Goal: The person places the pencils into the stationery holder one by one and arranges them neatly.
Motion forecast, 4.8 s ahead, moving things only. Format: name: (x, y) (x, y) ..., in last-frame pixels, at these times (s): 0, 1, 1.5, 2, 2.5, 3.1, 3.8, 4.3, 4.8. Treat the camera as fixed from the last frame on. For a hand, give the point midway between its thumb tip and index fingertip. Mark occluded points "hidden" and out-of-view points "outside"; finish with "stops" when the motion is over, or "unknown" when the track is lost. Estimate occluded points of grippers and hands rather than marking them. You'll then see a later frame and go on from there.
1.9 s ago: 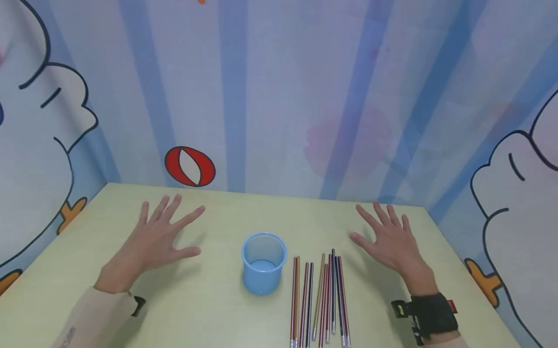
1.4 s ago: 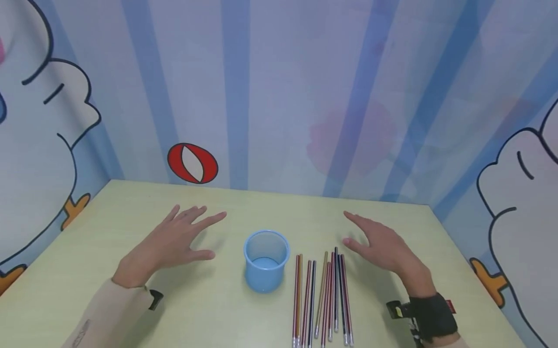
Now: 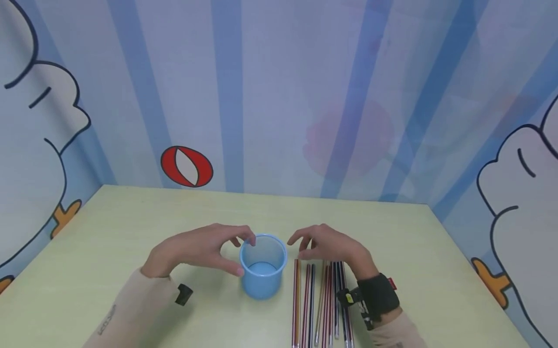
red striped pencil: (295, 304) (292, 303) (290, 302) (294, 279) (297, 241) (288, 230) (272, 246) (265, 247) (265, 247)
right hand: (292, 245) (284, 259) (283, 259) (289, 230) (307, 197) (307, 191) (284, 210) (291, 217) (297, 240)

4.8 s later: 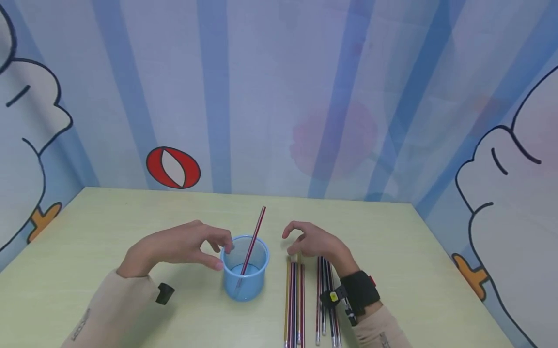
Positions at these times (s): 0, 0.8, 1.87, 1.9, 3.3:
yellow pencil: (287, 302) (285, 303) (288, 281) (288, 280) (281, 234)
right hand: (285, 240) (281, 248) (292, 225) (293, 224) (307, 192)

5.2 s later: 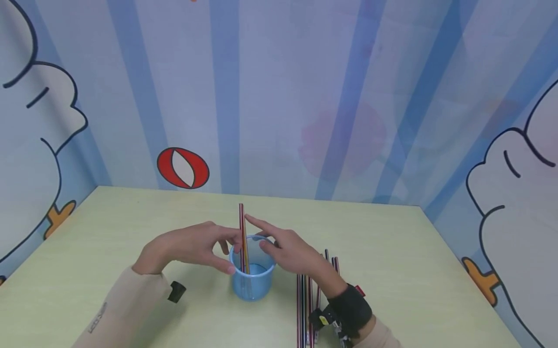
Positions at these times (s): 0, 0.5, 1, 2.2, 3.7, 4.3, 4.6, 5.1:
red striped pencil: (298, 309) (298, 309) (298, 309) (296, 311) (293, 261) (291, 226) (277, 239) (264, 247)
right hand: (255, 225) (263, 221) (281, 221) (288, 259) (296, 211) (313, 189) (290, 199) (271, 212)

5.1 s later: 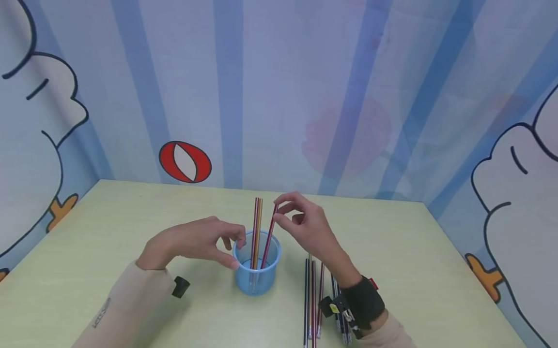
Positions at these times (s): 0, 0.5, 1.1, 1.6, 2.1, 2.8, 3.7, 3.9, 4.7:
dark blue striped pencil: (306, 304) (306, 304) (306, 304) (306, 304) (306, 304) (305, 305) (303, 304) (301, 302) (296, 280)
right hand: (274, 207) (268, 210) (284, 208) (293, 222) (300, 233) (300, 251) (291, 248) (288, 245) (292, 225)

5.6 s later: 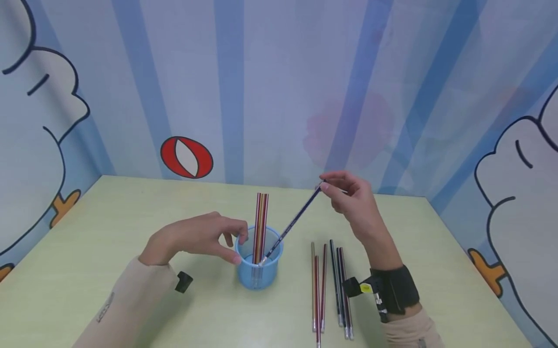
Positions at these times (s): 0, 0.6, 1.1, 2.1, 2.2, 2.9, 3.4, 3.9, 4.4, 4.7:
dark blue striped pencil: (292, 223) (285, 227) (277, 236) (267, 235) stops
right hand: (318, 183) (302, 189) (287, 197) (273, 203) (273, 204) (299, 205) (306, 227) (304, 234) stops

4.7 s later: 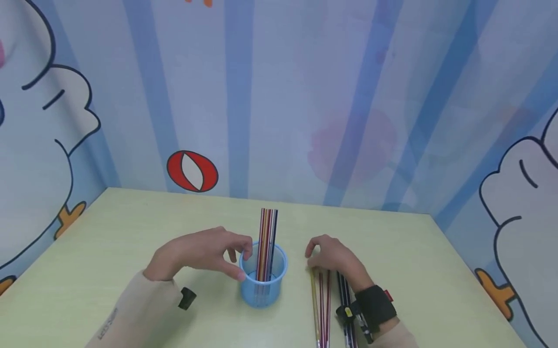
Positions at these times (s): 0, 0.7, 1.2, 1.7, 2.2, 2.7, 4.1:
gold pencil: (315, 307) (312, 286) (306, 270) (303, 254) (299, 234) (288, 243) (271, 250)
right hand: (306, 252) (308, 233) (309, 217) (316, 206) (325, 196) (308, 200) (277, 217)

